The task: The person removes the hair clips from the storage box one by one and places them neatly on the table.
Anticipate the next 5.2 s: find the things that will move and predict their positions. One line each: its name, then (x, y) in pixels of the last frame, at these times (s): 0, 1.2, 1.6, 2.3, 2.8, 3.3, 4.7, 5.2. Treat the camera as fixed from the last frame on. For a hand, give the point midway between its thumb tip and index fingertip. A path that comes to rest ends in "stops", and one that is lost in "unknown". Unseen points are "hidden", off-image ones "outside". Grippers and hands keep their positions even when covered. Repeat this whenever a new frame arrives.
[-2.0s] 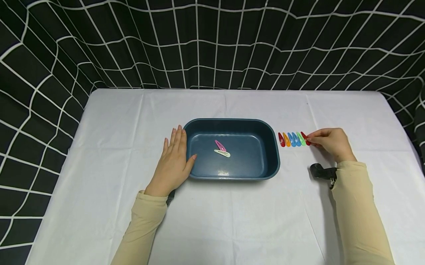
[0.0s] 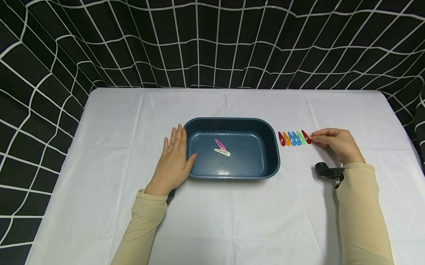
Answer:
right hand: (311, 137) (311, 128) (309, 126) (302, 127) (294, 127) (284, 125) (245, 123) (234, 127)

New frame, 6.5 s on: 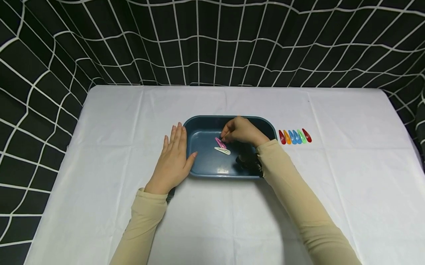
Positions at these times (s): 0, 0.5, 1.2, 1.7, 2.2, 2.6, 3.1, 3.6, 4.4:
pink hair clip: (220, 144) (221, 143) (220, 143) (222, 144) (220, 142) (220, 137) (219, 136) (220, 134) (235, 131)
right hand: (232, 139) (231, 141) (231, 143) (233, 144) (232, 142) (232, 138) (231, 136) (231, 133) (244, 132)

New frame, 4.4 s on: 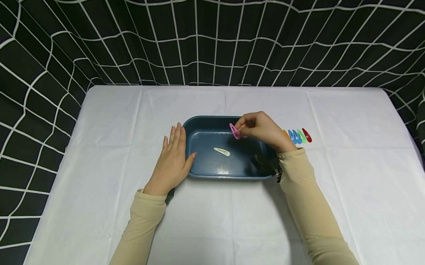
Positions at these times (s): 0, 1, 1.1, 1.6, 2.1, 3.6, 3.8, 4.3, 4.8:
pink hair clip: (234, 131) (249, 129) (250, 129) (257, 127) (264, 126) (295, 127) (300, 127) (308, 129) (314, 131)
right hand: (244, 132) (256, 130) (257, 130) (263, 128) (270, 127) (297, 128) (300, 128) (308, 129) (314, 131)

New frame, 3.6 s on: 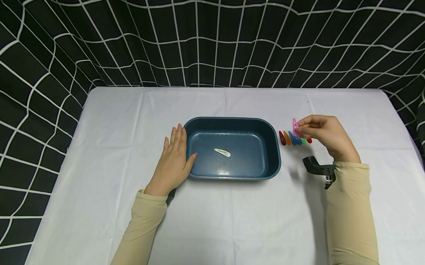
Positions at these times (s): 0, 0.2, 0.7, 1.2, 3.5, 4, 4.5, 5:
pink hair clip: (296, 127) (300, 127) (308, 130) (314, 132) (313, 136) stops
right hand: (297, 128) (300, 129) (308, 130) (314, 131) (316, 130) (309, 124) (295, 123) (279, 125)

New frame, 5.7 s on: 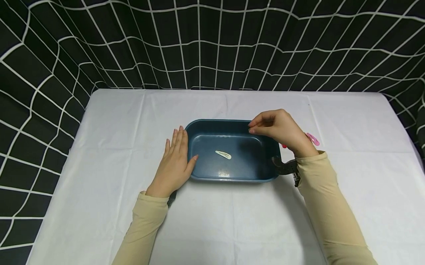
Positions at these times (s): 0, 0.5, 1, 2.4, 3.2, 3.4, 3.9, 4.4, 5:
white hair clip: (224, 155) (224, 155) (224, 155) (223, 154) (224, 155) (223, 153) (222, 152) (224, 149) (233, 148)
right hand: (255, 129) (238, 136) (231, 143) (234, 152) (234, 153) (233, 152) (233, 151) (234, 149) (243, 147)

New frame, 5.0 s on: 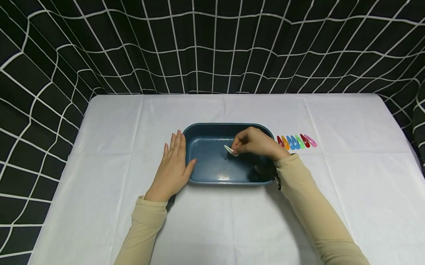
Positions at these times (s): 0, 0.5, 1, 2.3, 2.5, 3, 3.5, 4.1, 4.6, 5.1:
white hair clip: (230, 150) (236, 147) (244, 142) (270, 135) (274, 135) (284, 135) (296, 135) (308, 134) (314, 133) (316, 134)
right hand: (241, 150) (247, 147) (254, 143) (276, 137) (280, 136) (288, 136) (298, 137) (309, 136) (314, 135) (317, 136)

